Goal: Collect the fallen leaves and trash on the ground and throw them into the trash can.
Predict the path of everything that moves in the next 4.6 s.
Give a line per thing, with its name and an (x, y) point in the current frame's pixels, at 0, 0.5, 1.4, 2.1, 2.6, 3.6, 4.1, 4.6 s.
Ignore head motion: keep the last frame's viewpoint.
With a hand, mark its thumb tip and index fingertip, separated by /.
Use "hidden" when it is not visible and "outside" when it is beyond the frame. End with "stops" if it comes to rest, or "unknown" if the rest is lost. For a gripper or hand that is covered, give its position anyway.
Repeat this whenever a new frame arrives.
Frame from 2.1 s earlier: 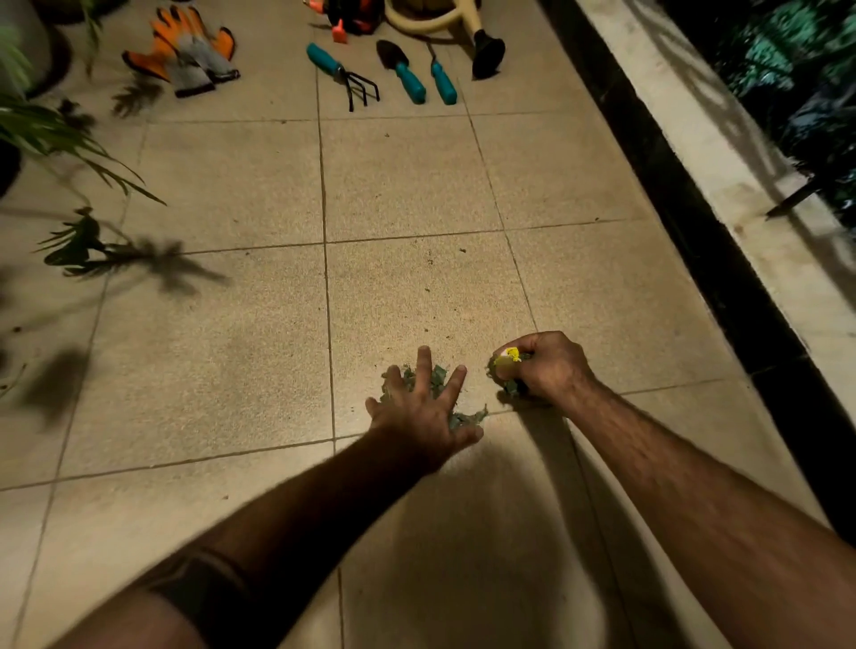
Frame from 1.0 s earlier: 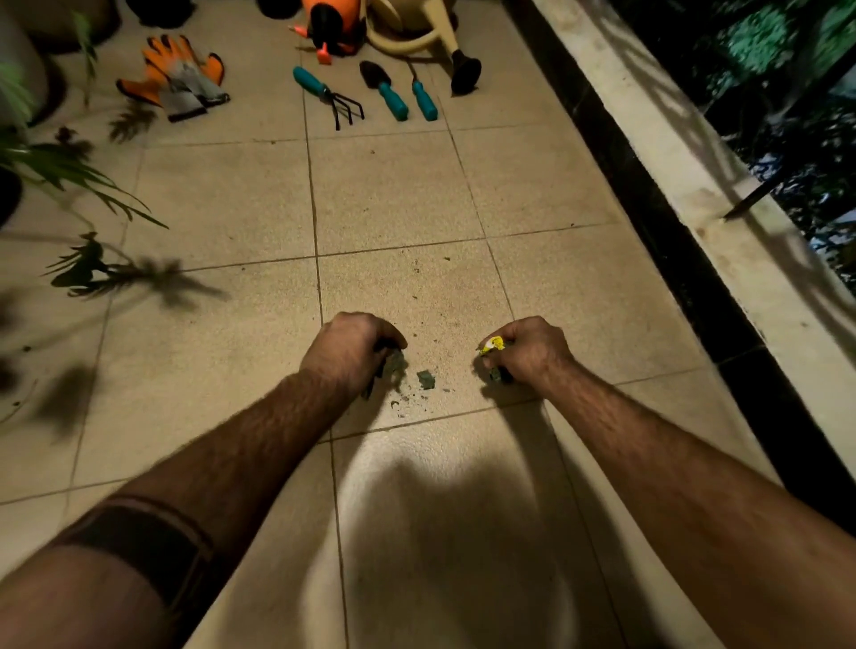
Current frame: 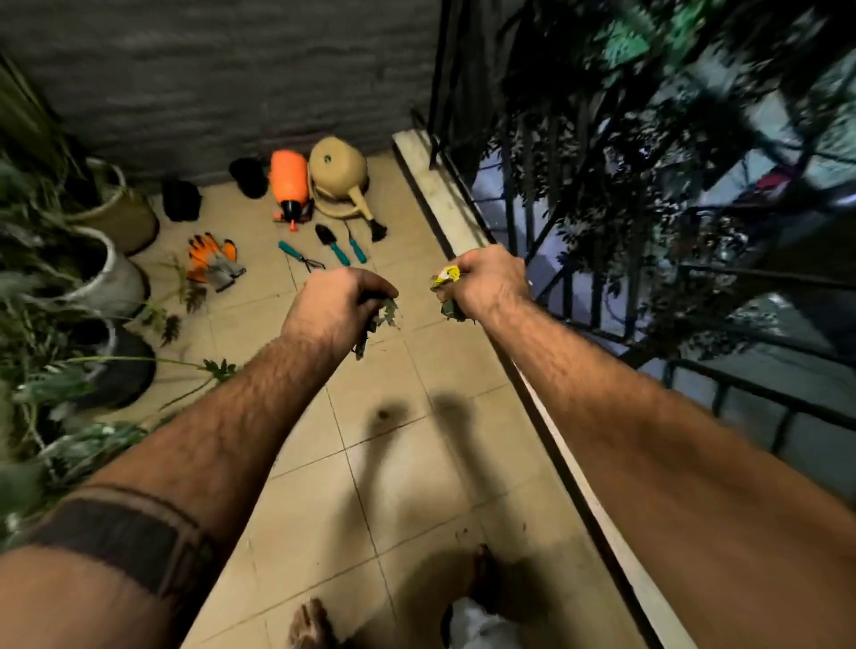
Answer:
bunch of green leaves: (379, 318) (329, 333) hidden hidden hidden hidden outside hidden
yellow wrapper bunched with leaves: (448, 286) (573, 318) hidden hidden hidden hidden outside outside
left hand: (377, 301)/(393, 294) (352, 298)/(399, 279) unknown
right hand: (448, 288)/(444, 279) (590, 353)/(596, 300) unknown

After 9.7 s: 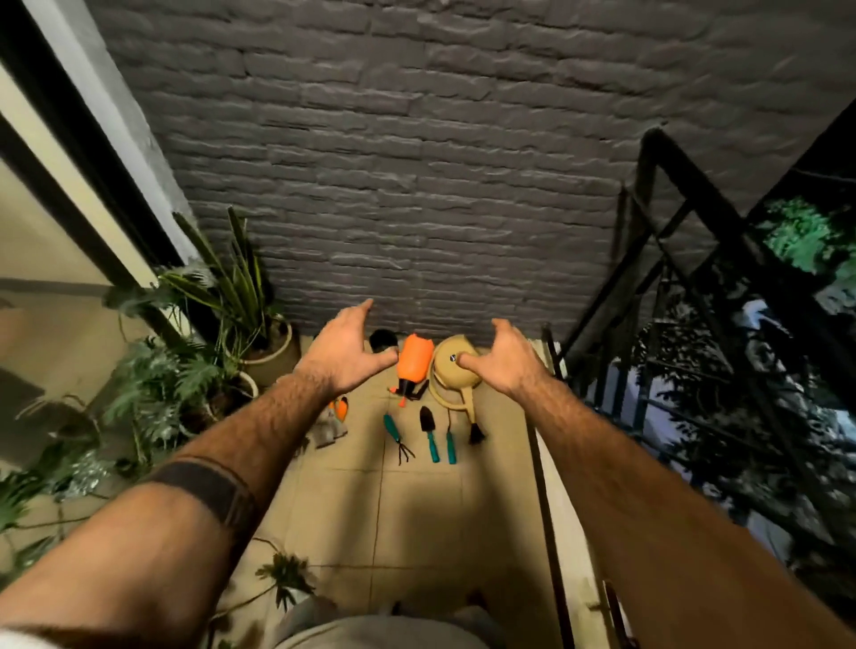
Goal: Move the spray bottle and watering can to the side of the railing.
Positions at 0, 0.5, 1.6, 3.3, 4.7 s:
orange spray bottle: (415, 363) (415, 363) (415, 365) (396, 371) (432, 586)
tan watering can: (455, 364) (455, 364) (455, 364) (459, 363) outside
left hand: (400, 350)/(369, 297) (433, 339)/(406, 302) (412, 396)/(403, 382) (401, 352)/(394, 342) (479, 555)/(484, 509)
right hand: (461, 356)/(497, 320) (498, 332)/(526, 304) (461, 399)/(472, 387) (474, 405)/(479, 409) outside

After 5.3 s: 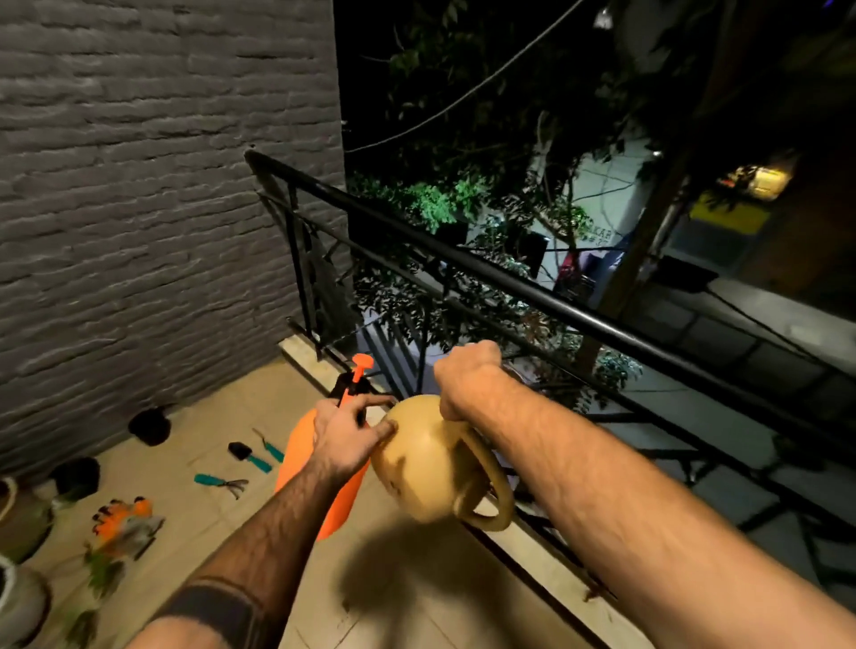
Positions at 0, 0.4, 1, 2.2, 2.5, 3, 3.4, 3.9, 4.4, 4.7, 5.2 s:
orange spray bottle: (316, 462) (330, 443) (352, 413) outside outside outside outside outside outside outside outside
tan watering can: (431, 458) (455, 516) (423, 552) outside outside outside outside outside outside outside outside
right hand: (449, 393)/(449, 372) (429, 394)/(432, 378) (423, 406)/(485, 312) outside outside outside outside outside outside outside outside

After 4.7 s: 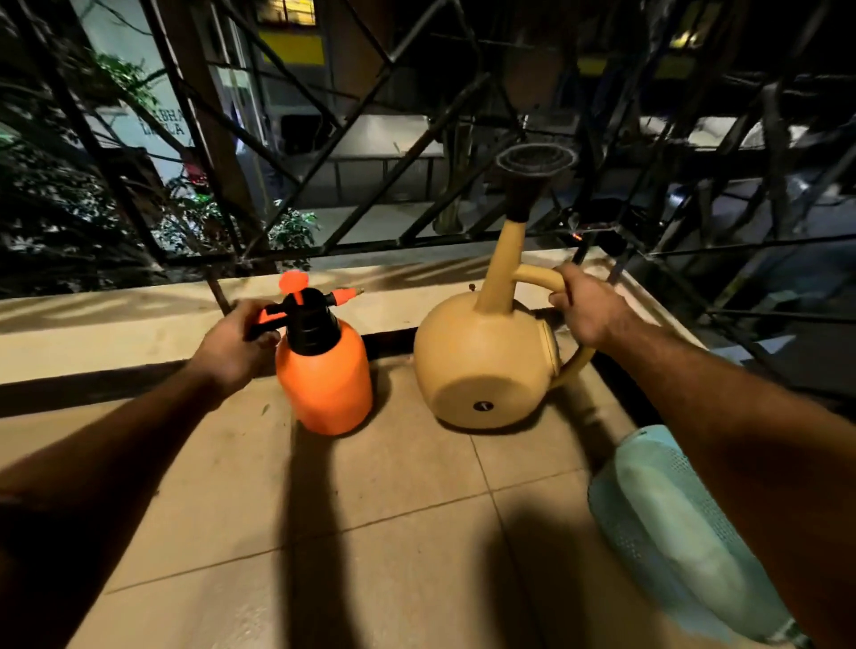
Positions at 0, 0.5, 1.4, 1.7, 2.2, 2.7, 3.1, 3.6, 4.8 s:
orange spray bottle: (324, 371) (323, 357) (327, 357) (317, 358) (269, 365) (266, 368) (254, 372) (248, 375) (241, 375)
tan watering can: (484, 361) (472, 346) (532, 344) (524, 350) (524, 359) (529, 357) (531, 355) (523, 351) (514, 360)
left hand: (270, 335)/(276, 311) (280, 321)/(272, 291) (282, 321)/(278, 301) (274, 325)/(270, 300) (217, 318)/(218, 299) (215, 336)/(209, 308) (198, 344)/(201, 311) (189, 350)/(179, 316) (93, 283)/(18, 207)
right hand: (555, 291)/(551, 276) (544, 284)/(544, 271) (514, 293)/(496, 255) (505, 295)/(488, 260) (489, 312)/(484, 273) (521, 320)/(527, 269) (536, 302)/(529, 275) (518, 300)/(513, 265) (469, 219)/(528, 175)

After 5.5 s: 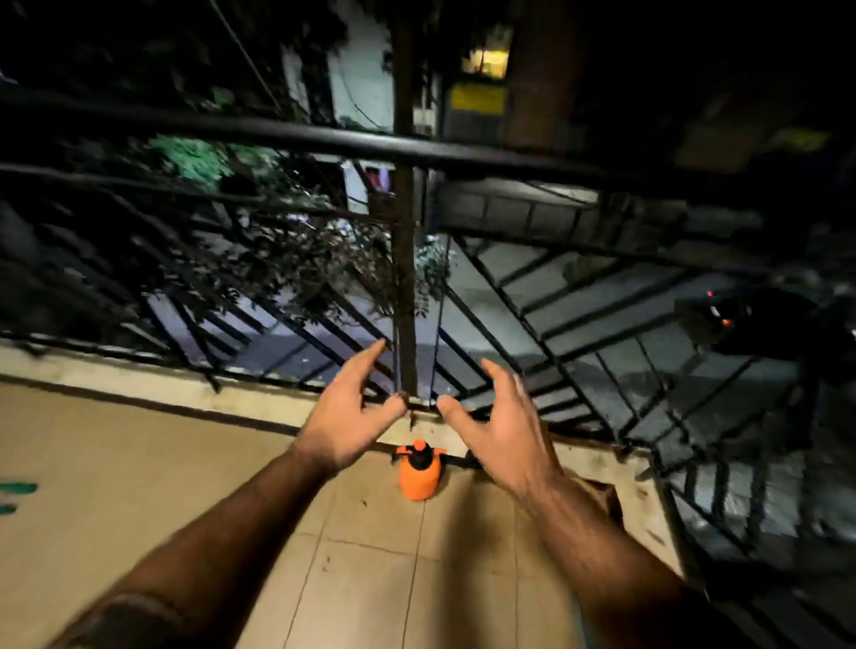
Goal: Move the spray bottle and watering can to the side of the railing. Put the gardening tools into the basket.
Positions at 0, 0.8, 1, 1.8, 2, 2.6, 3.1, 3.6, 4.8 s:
left hand: (402, 394)/(382, 337) outside outside outside outside outside outside outside outside
right hand: (442, 397)/(484, 357) outside outside outside outside outside outside outside outside

